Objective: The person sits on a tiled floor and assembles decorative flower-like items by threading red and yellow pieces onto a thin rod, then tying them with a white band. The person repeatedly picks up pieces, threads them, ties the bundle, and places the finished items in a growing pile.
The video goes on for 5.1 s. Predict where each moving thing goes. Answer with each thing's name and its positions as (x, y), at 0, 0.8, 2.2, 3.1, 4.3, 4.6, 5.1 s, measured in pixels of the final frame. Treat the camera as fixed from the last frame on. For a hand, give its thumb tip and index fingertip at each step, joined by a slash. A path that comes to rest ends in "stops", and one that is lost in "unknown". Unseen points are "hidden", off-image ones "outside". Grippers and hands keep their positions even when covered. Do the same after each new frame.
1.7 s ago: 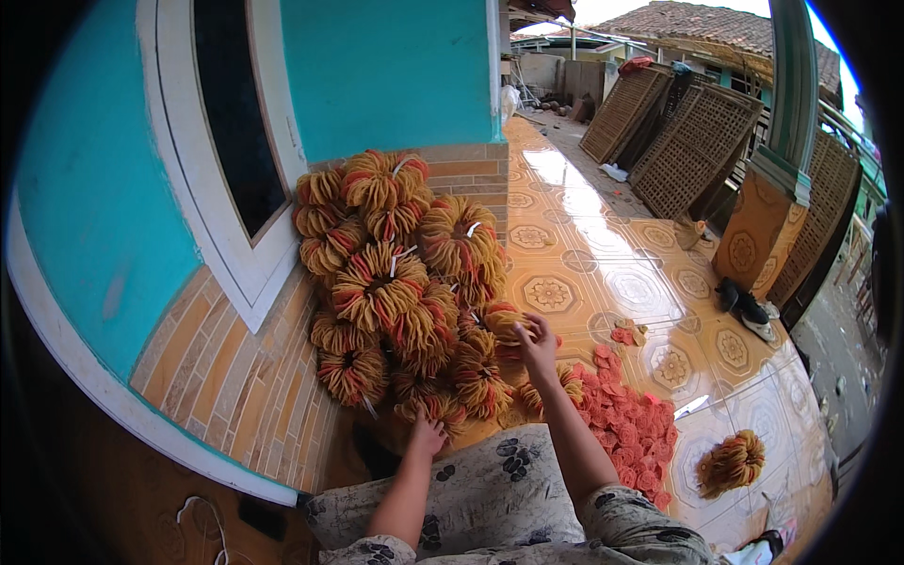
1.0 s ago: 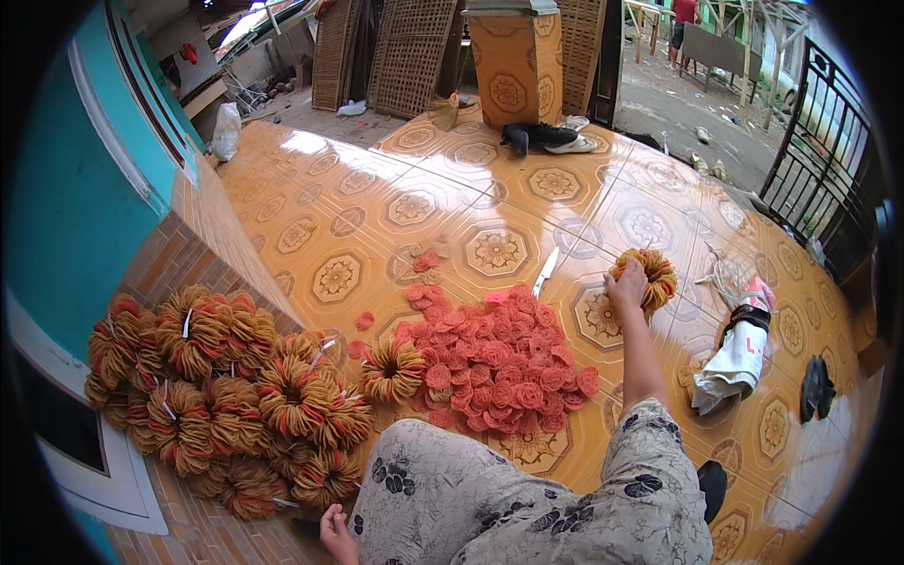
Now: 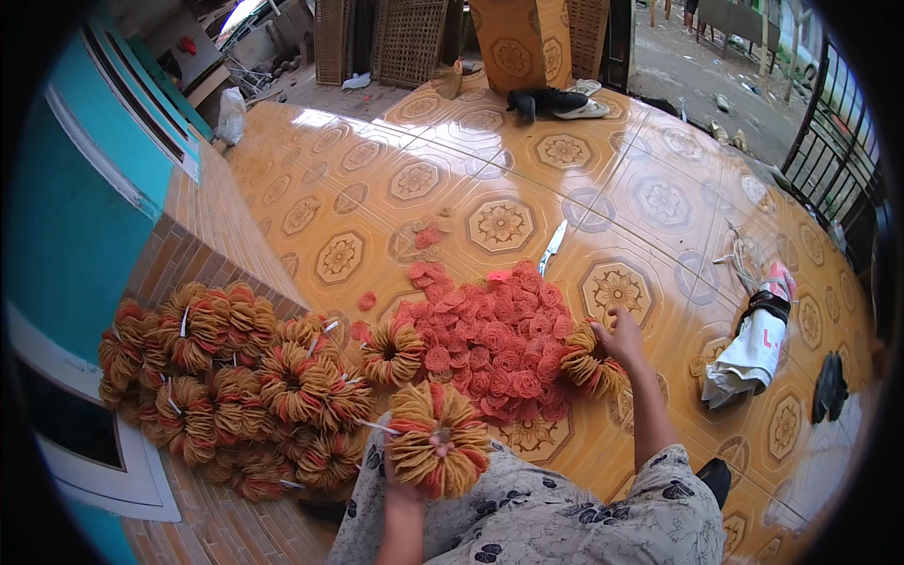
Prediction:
yellow and red ring bundle: (436, 438) (273, 467) (315, 454) stops
yellow and red ring bundle: (593, 359) (346, 359) (292, 384) stops
yellow and red ring bundle: (391, 353) (391, 353) (249, 334) (247, 479) (271, 469) stops
left hand: (388, 430)/(426, 425) (254, 481)/(272, 460) (349, 541)/(353, 545) (292, 494)/(255, 502) outside/(327, 558) outside outside
right hand: (591, 326)/(609, 309) (360, 394)/(352, 337) (245, 293)/(246, 281) (215, 473)/(208, 465) (414, 410)/(403, 402) (412, 404)/(392, 397) (368, 368)/(357, 350)

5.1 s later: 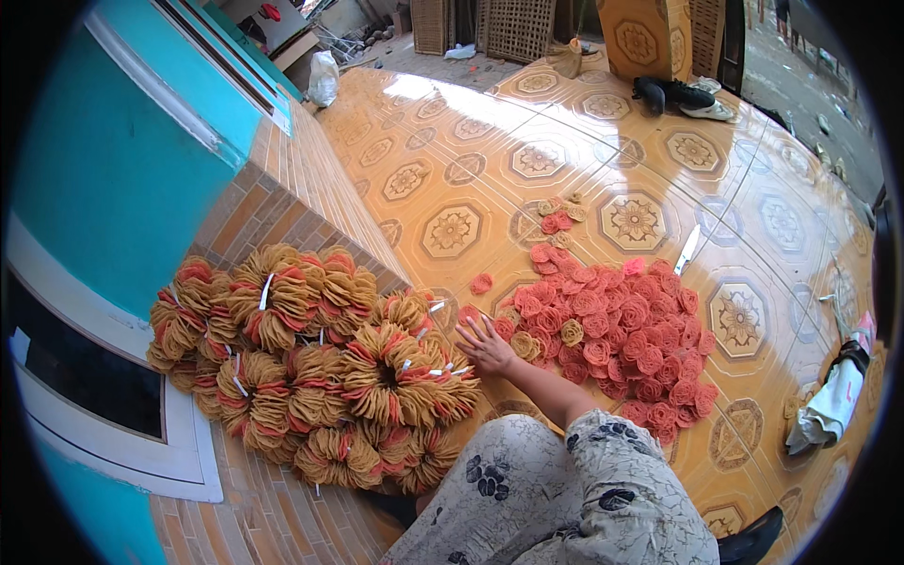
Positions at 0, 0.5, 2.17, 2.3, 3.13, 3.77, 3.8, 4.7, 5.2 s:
round yellow piece: (792, 408) (792, 408) (792, 408) (792, 408) (792, 408) (792, 408) (792, 408) (794, 398) (693, 279)
left hand: outside/(382, 560) (396, 564)/(384, 558) (413, 555)/(402, 552) (413, 556)/(402, 553) (409, 561)/(400, 555) (410, 521)/(401, 515) (421, 510)/(411, 502) (639, 437)/(661, 413) (640, 479)/(663, 448)
right hand: (469, 358)/(459, 336) (494, 294)/(498, 285) (234, 459)/(229, 450) (236, 457)/(234, 450) (465, 362)/(473, 356) (515, 348)/(509, 322) (525, 344)/(519, 318) (777, 381)/(789, 377) (679, 276)/(686, 280)

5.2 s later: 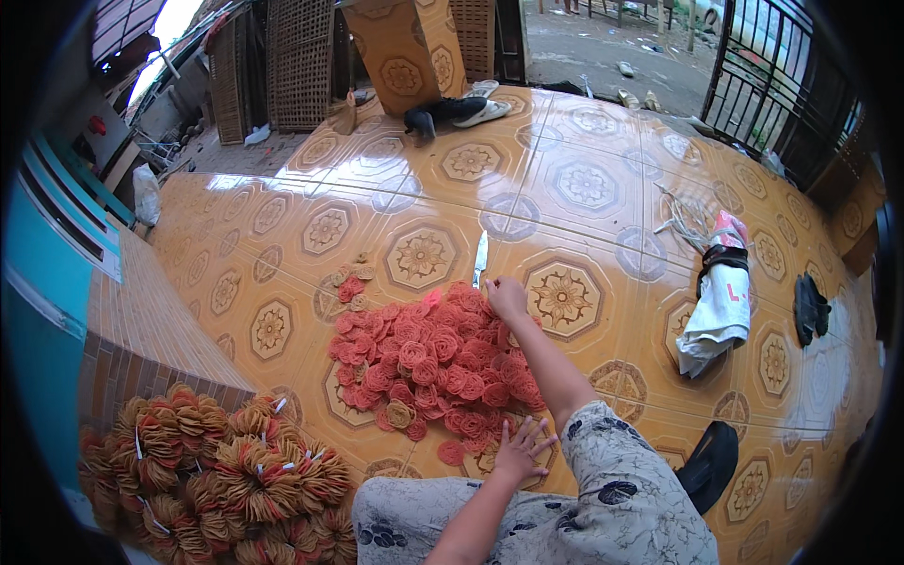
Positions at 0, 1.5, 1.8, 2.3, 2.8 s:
small cluster of red and yellow pieces: (352, 284) (345, 252) (351, 271) (341, 283) (341, 283)
round yellow piece: (493, 287) (523, 335) stops
left hand: (544, 473)/(551, 438) (375, 268)/(354, 255) (388, 279)/(373, 271) (357, 319)/(343, 317) (364, 376)/(347, 380)
right hand: (485, 287)/(496, 286) (511, 258)/(522, 253) stops

